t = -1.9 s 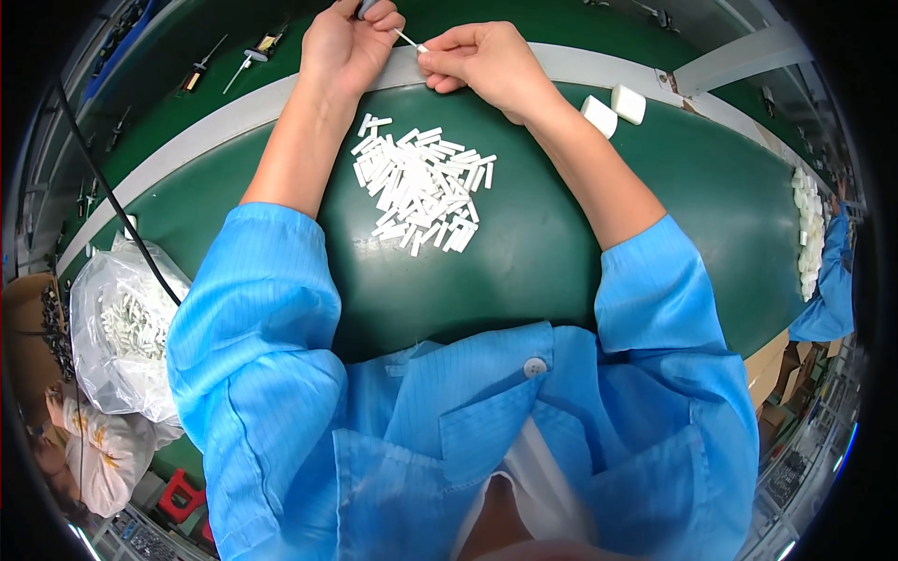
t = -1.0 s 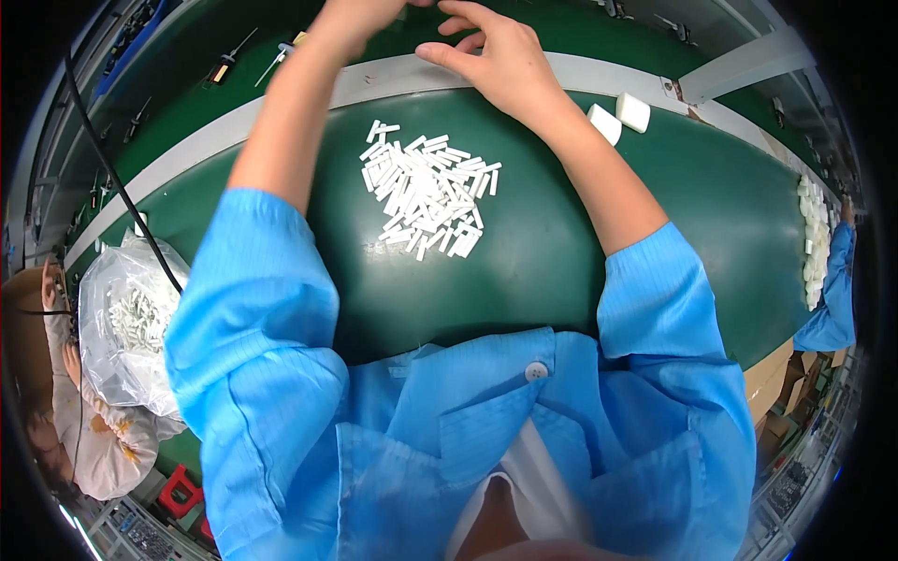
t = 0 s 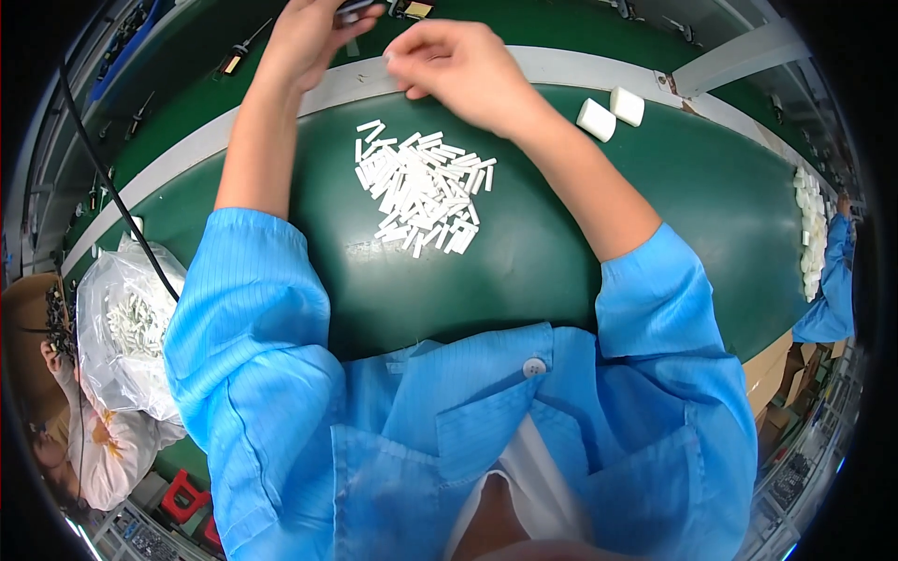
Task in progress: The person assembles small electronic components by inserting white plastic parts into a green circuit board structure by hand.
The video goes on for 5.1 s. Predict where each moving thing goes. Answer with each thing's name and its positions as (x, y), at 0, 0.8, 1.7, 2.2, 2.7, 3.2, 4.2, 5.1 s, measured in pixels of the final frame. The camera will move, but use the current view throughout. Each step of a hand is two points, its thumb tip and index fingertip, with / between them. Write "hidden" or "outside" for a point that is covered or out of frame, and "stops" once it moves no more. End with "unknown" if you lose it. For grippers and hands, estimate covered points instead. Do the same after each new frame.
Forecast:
white foam cylinder: (596, 119) (596, 119) (601, 122) (471, 32) outside outside (470, 2) outside
circuit board assembly with rod: (358, 8) (399, 2) (421, 16) (376, 7) outside (404, 9) (431, 21) (569, 24)
circuit board assembly with rod: (233, 60) (233, 60) (233, 60) (233, 60) (233, 60) (233, 60) (233, 60) (316, 29)
small white tube: (389, 56) (429, 17) (446, 39) hidden hidden hidden hidden hidden
left hand: outside (384, 3)/(396, 2) (407, 0)/(414, 5) (357, 0)/(368, 1) outside (428, 14)/(416, 1) (452, 26)/(426, 7) (306, 29)/(304, 18)
right hand: (388, 66)/(392, 64) (439, 23)/(436, 28) (596, 126)/(600, 98) (475, 34)/(481, 22) (472, 6)/(465, 8) outside outside (388, 127)/(373, 121)

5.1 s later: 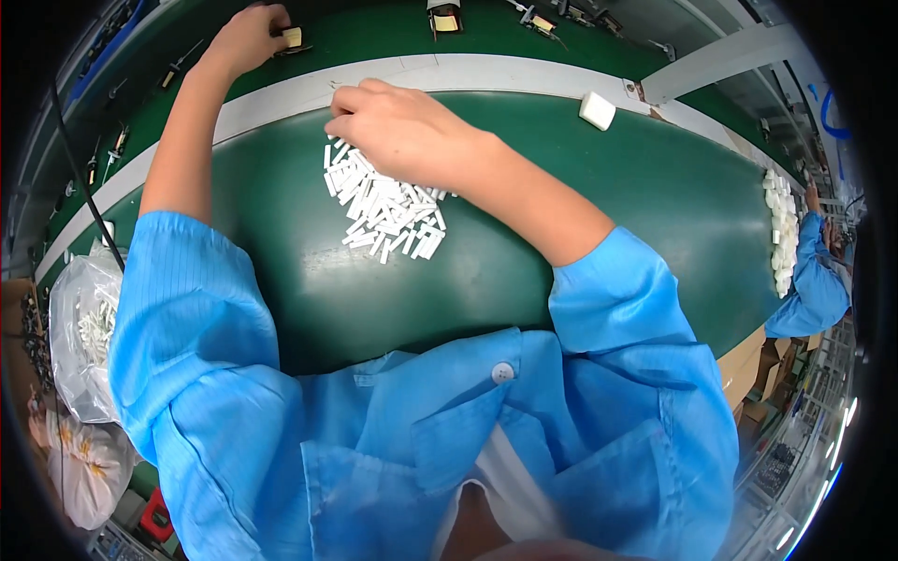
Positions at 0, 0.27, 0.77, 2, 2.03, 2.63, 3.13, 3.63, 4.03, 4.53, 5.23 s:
white foam cylinder: (598, 109) (598, 109) (598, 109) (598, 109) (598, 109) (595, 111) (513, 77) (413, 25) (429, 9) (450, 15) outside
circuit board assembly with rod: (290, 38) (323, 2) (312, 11) (383, 20) (388, 16) (388, 23) (368, 20) (339, 2) (377, 12) (390, 19) hidden
small white tube: hidden hidden (374, 57) (384, 30) (388, 27) (406, 44) (399, 35) hidden hidden hidden hidden
left hand: (280, 38)/(280, 27) outside (306, 3)/outside (350, 16)/(365, 16) (351, 16)/(365, 17) (363, 15)/(378, 22) (350, 11)/(360, 16) (334, 12)/(344, 8) (376, 12)/(374, 6) (407, 24)/(405, 14) (429, 55)/(389, 12)
right hand: (356, 137)/(342, 130) (372, 132)/(355, 128) (373, 66)/(374, 65) (392, 40)/(400, 30) (392, 37)/(400, 29) (609, 91)/(607, 83) (516, 85)/(517, 63) (432, 29)/(422, 31) (436, 12)/(426, 12) outside/(448, 17) outside

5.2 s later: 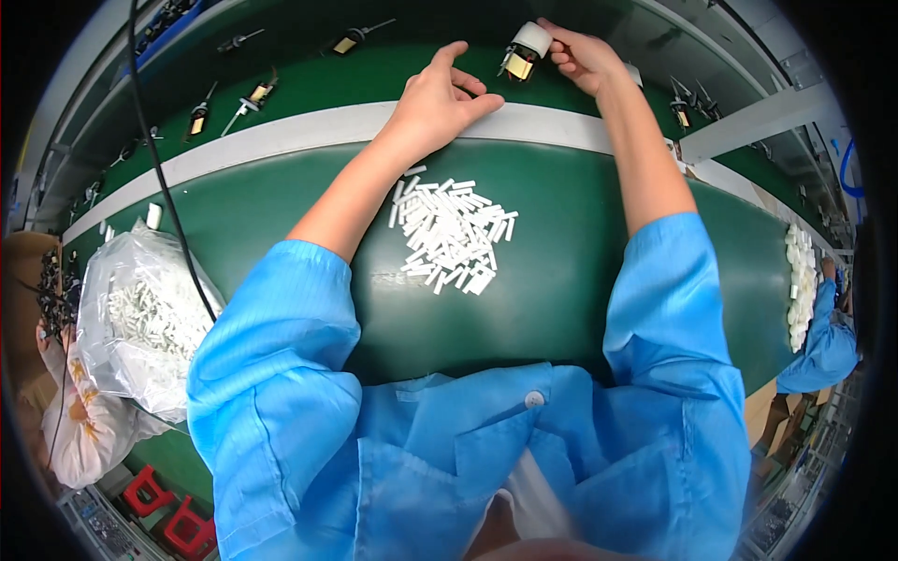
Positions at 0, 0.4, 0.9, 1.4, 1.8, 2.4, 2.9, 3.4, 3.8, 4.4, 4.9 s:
white foam cylinder: (532, 39) (581, 50) (667, 82) stops
circuit board assembly with rod: (518, 65) (525, 54) (667, 101) stops
circuit board assembly with rod: (347, 43) (382, 53) (427, 68) (454, 63) (470, 55) (498, 43) (411, 46) (407, 53) (444, 58) (466, 57) (513, 61)
circuit board assembly with rod: (258, 95) (258, 95) (258, 95) (258, 95) (258, 95) (258, 95) (258, 95) (258, 95) (258, 95) (258, 95) (330, 80)
small white tube: hidden hidden hidden (500, 71) (504, 70) (517, 66) (459, 103) (458, 106) (472, 71) (483, 78) (512, 67)
left hand: (495, 97)/(460, 48) (346, 21)/(318, 24) (424, 49)/(427, 49) (447, 45)/(398, 58) (473, 56)/(454, 36) (495, 41)/(482, 26) (391, 38)/(412, 36) (394, 44)/(415, 41) (429, 50)/(441, 45) (461, 48)/(476, 46) (508, 41)/(504, 36)
right hand: (538, 22)/(551, 42) (509, 23)/(509, 27) (422, 172)/(423, 169) (490, 75)/(489, 66) (495, 75)/(493, 66) (511, 73)/(515, 63) (453, 113)/(457, 109) (454, 113)/(458, 110) (473, 77)/(468, 77) (482, 87)/(487, 79) (478, 123)/(476, 115)

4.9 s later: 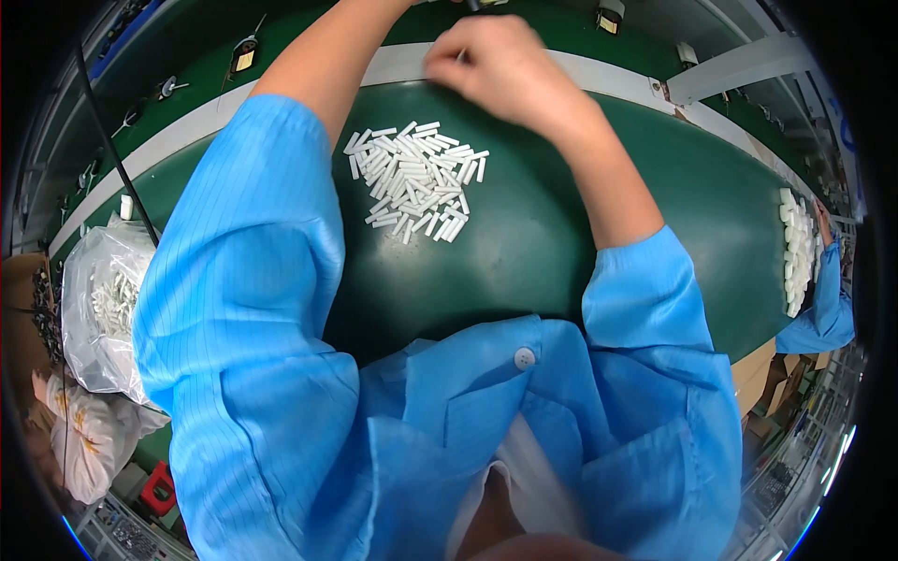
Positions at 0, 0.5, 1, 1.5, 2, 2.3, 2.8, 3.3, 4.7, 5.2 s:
circuit board assembly with rod: (480, 3) (541, 1) stops
circuit board assembly with rod: (292, 38) (353, 26) outside outside outside outside (547, 4) stops
circuit board assembly with rod: (244, 56) (244, 56) (244, 56) (244, 56) (244, 56) (244, 56) (244, 56) (244, 56) hidden (370, 27)
small white tube: (514, 6) (588, 9) stops
small white tube: hidden hidden (444, 31) (431, 42) (453, 11) (479, 5) outside stops
small white tube: hidden hidden hidden hidden hidden hidden hidden hidden outside (495, 13)
left hand: outside (364, 15)/(360, 2) outside outside outside outside outside outside outside (373, 29)/(384, 17)
right hand: (445, 68)/(443, 60) (449, 123)/(445, 122) (441, 40)/(443, 41) (432, 51)/(438, 51) (458, 24)/(463, 10) (454, 53)/(460, 46) (420, 119)/(412, 115) (444, 117)/(444, 121) (477, 12)/(484, 9) (471, 63)/(473, 59)

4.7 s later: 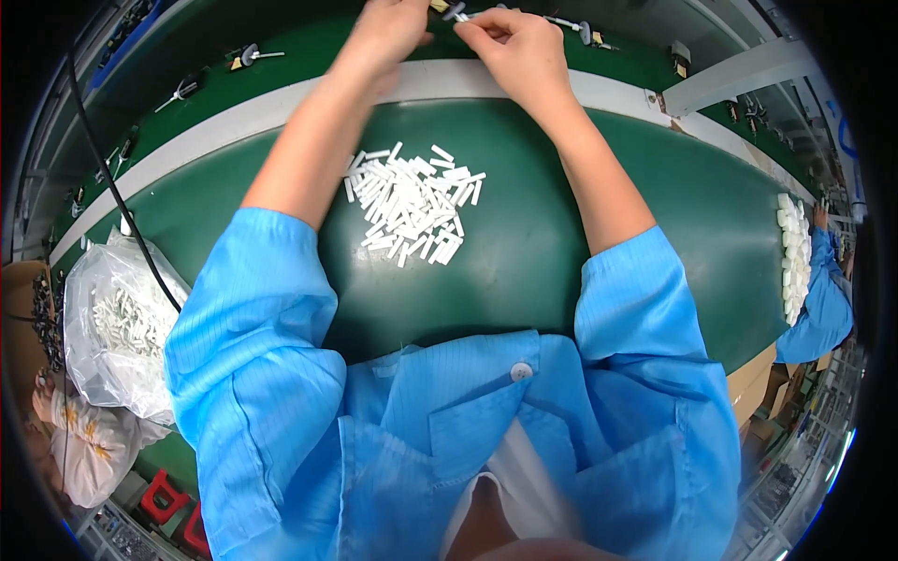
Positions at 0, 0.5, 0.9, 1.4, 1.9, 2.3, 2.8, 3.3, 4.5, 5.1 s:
circuit board assembly with rod: hidden (356, 49) (342, 56) (358, 24) (358, 29) (403, 28) (431, 11) (501, 18) stops
circuit board assembly with rod: (246, 56) (246, 56) (246, 56) (246, 56) (246, 56) (246, 56) (246, 56) (341, 25) hidden (392, 26)
small white tube: (462, 18) (475, 34) stops
small white tube: hidden hidden hidden hidden (405, 68) (425, 29) (450, 28) (480, 28) stops
small white tube: hidden hidden hidden hidden (441, 126) (441, 126) (441, 126) (436, 121) (419, 59) (424, 29)
left hand: outside (361, 49)/(371, 36) (346, 48)/(353, 37) outside outside (389, 9)/(407, 5) outside (354, 6)/(333, 18) outside (391, 15)/(418, 6)
right hand: (462, 30)/(469, 26) (457, 82)/(459, 78) (453, 166)/(456, 166) (442, 139)/(437, 138) (407, 77)/(416, 75) (435, 34)/(434, 36) (442, 47)/(452, 27) (451, 123)/(455, 114) (419, 68)/(421, 71) (434, 36)/(438, 34)

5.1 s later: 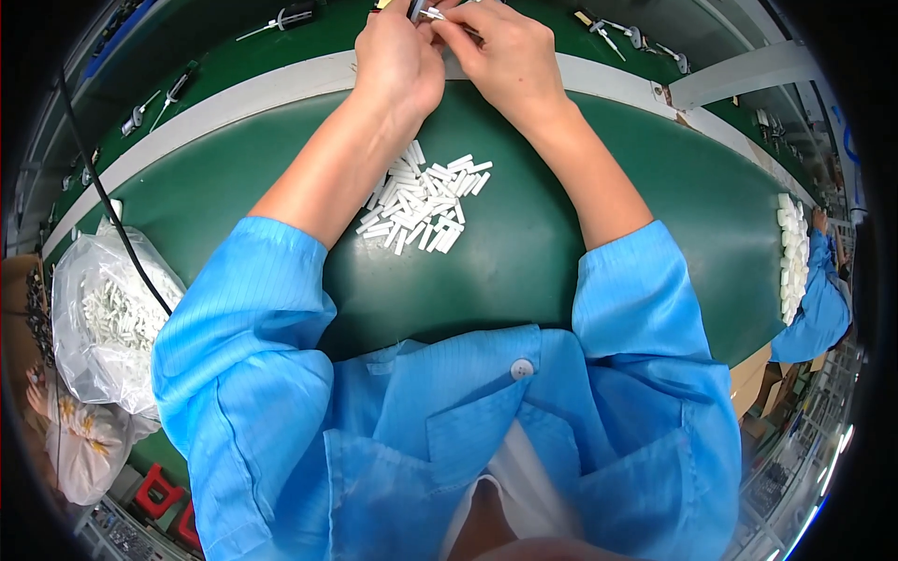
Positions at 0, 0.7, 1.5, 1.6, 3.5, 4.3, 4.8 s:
circuit board assembly with rod: (404, 7) (468, 10) (468, 10) (468, 10) (468, 10) (468, 10) hidden
circuit board assembly with rod: (292, 18) (327, 11) (371, 6) (372, 6) (423, 6) hidden hidden
circuit board assembly with rod: (180, 86) (180, 86) (180, 86) (180, 86) (360, 4) (421, 3) (373, 6)
small white tube: (434, 14) outside hidden hidden hidden hidden hidden
small white tube: hidden hidden (416, 48) (416, 48) (389, 20) hidden hidden
small white tube: hidden hidden hidden hidden (400, 82) (443, 9) (392, 38)
left hand: outside outside/(302, 5) outside outside outside outside outside/(398, 2)
right hand: (448, 19)/(451, 17) (432, 134)/(428, 136) (417, 56)/(419, 57) (417, 55)/(419, 56) (415, 96)/(403, 82) (454, 18)/(447, 20) (437, 60)/(447, 31)

